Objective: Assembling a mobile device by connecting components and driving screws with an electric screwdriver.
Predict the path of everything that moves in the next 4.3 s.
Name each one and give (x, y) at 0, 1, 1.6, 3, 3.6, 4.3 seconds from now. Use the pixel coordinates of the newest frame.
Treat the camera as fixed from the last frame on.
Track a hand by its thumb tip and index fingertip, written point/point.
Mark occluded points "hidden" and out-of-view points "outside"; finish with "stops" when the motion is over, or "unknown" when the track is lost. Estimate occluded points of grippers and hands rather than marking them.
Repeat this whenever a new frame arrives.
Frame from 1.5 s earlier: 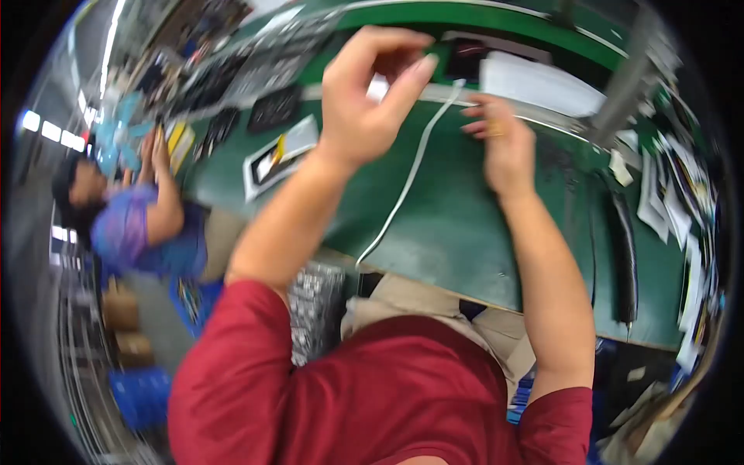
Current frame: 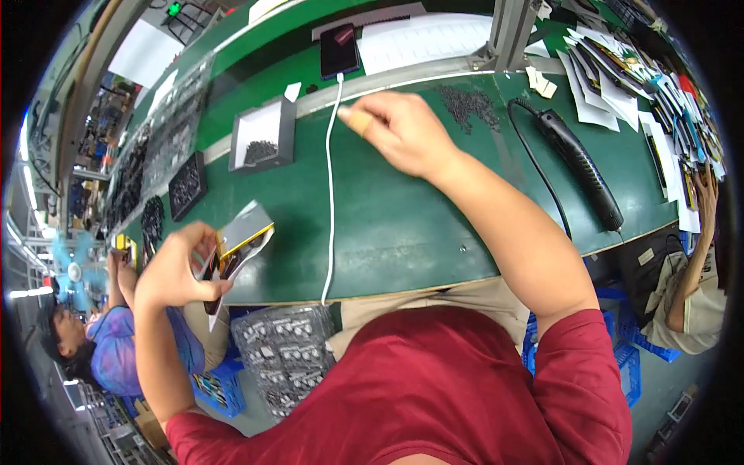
open black mobile device with silver battery: (232, 252) (408, 167) (412, 167) (406, 169) (412, 166) (422, 160)
white protective sheet: (245, 256) (409, 228) (387, 215) stops
left hand: (225, 285)/(212, 247) (392, 206)/(357, 159) (408, 158)/(392, 85) (402, 146)/(394, 95) (407, 161)/(392, 98) (400, 153)/(389, 95)
right hand: (343, 116)/(360, 124) (398, 51)/(402, 56) (436, 166)/(456, 165) (425, 136)/(431, 134) (441, 133)/(444, 130) (442, 129)/(443, 128)

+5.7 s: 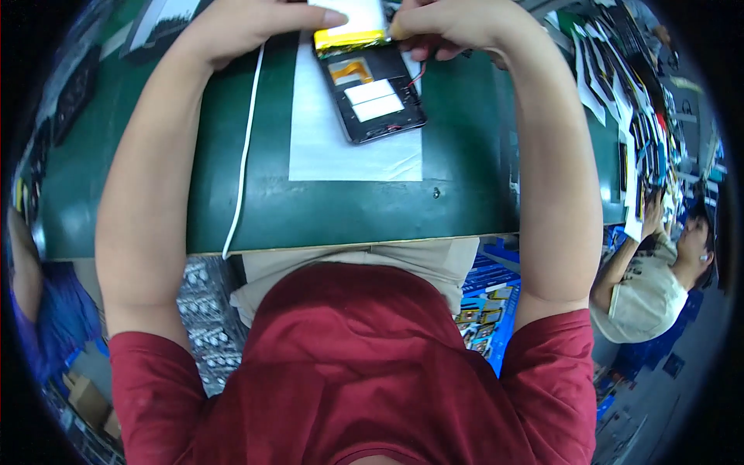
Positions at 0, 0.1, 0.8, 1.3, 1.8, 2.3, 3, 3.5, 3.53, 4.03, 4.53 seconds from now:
open black mobile device with silver battery: (364, 70) (363, 67) (359, 75) (374, 94) stops
black corded electric screwdriver: (578, 142) (578, 142) (578, 142) (559, 116) (628, 36) (616, 48) (636, 75) (642, 90) (644, 90) (643, 67) (680, 92)
left hand: (345, 27)/outside (345, 19)/outside (342, 74)/(350, 39) (348, 181)/(317, 63) (380, 97)/(350, 7) (401, 51)/(412, 28) (462, 45)/(458, 39) (452, 41)/(450, 29) (453, 44)/(450, 31) (451, 40)/(453, 34) (472, 61)/(468, 50)
right hand: (392, 31)/(402, 40) (389, 30)/(398, 37) (407, 122)/(419, 122) (540, 114)/(565, 99) (625, 1)/outside (613, 11)/(601, 12) (640, 24)/(622, 21) (634, 16)/(618, 16) (636, 18)/(619, 18) (627, 19)/(610, 15) (663, 66)/(646, 41)

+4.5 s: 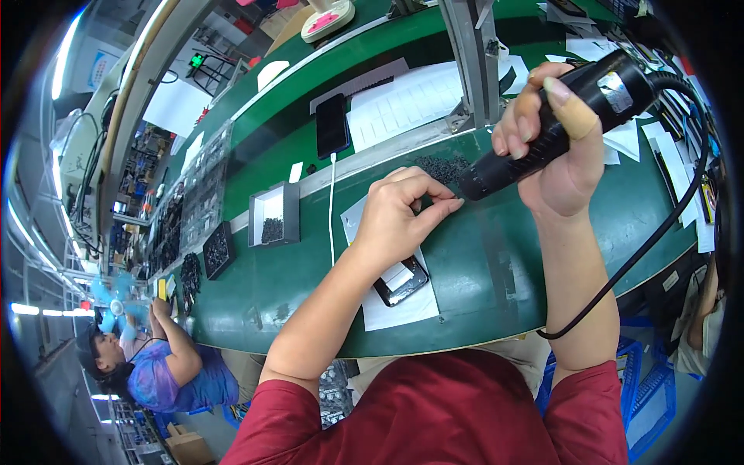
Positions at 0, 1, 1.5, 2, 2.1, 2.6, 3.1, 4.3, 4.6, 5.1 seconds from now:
black corded electric screwdriver: (552, 128) (492, 183) (367, 301) (384, 284) (359, 287) (240, 309) (247, 312) (427, 168) (482, 142) (512, 134)
left hand: (451, 205)/(444, 200) (447, 205)/(435, 195) (406, 281)/(391, 271) (381, 303)/(381, 286) (383, 303)/(384, 284) (383, 304)/(387, 286) (383, 302)/(386, 286) (385, 306)/(383, 284) (379, 313)/(365, 265) (464, 201)/(456, 190)
right hand: (557, 84)/(532, 71) (570, 85)/(518, 72) (440, 275)/(327, 245) (425, 275)/(337, 228) (389, 269)/(308, 234) (257, 266)/(261, 242) (250, 269)/(261, 251) (426, 106)/(423, 98) (474, 92)/(469, 86) (527, 81)/(504, 74)

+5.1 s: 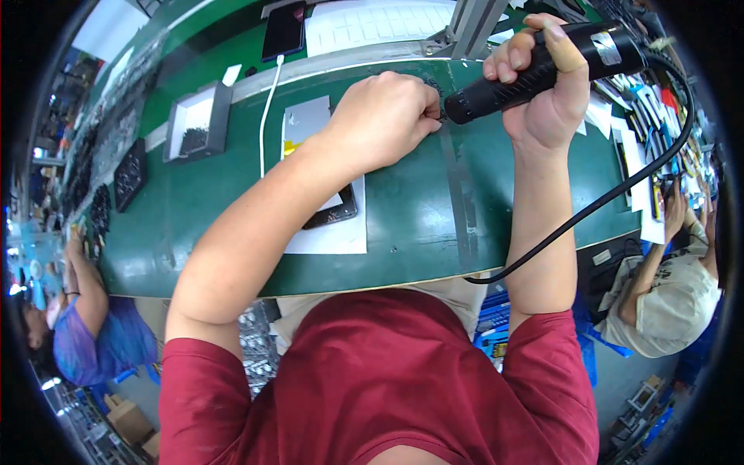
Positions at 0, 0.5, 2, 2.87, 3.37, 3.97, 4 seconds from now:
black corded electric screwdriver: (541, 72) (547, 82) (531, 152) (355, 224) (359, 188) (358, 209) (358, 209)
left hand: (434, 132)/(426, 119) (428, 140)/(417, 132) (390, 179)/(381, 170) (331, 247)/(336, 214) (328, 234)/(338, 210) stops
right hand: (558, 38)/(532, 24) (529, 49)/(526, 39) (562, 122)/(528, 64) (411, 242)/(305, 148) (384, 171)/(317, 121) (364, 208)/(339, 162) (362, 207)/(340, 160)

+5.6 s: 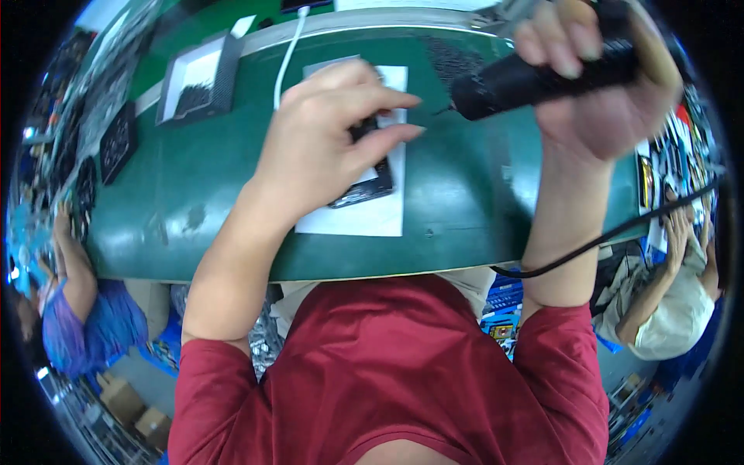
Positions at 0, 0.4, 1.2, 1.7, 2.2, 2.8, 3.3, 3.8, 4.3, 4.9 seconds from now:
black corded electric screwdriver: (558, 72) (557, 89) (546, 97) (463, 83) (451, 76) (437, 83) (421, 91) (599, 63) (601, 73) (608, 89)
left hand: (399, 128)/(408, 102) (415, 127)/(408, 120) (410, 127)/(388, 116) (384, 133)/(369, 112) (363, 210)/(349, 157) (363, 205)/(351, 158) (363, 205)/(350, 158) (346, 210)/(341, 157) (344, 213)/(337, 162) (464, 105)/(455, 90)
right hand: (650, 42)/outside (703, 141)/(638, 49) (709, 254)/(667, 122) unknown

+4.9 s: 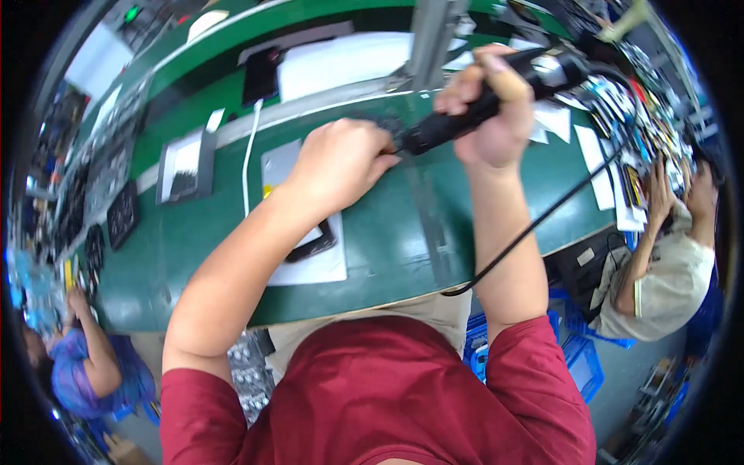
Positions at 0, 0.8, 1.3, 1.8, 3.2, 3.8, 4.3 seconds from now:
black corded electric screwdriver: (488, 101) (457, 105) (344, 192) (295, 220) (202, 227) (190, 236) (192, 244)
left hand: (385, 161)/(377, 150) (326, 209)/(315, 206) (312, 237)/(296, 234) (311, 242)/(293, 240) (315, 256)/(280, 230) (316, 258)/(286, 234) (317, 256)/(283, 240)
right hand: (487, 58)/(480, 50) (382, 101)/(387, 70) (368, 162)/(329, 96) (278, 204)/(278, 128) (175, 285)/(176, 264) (180, 292)/(183, 264) (191, 293)/(196, 271)

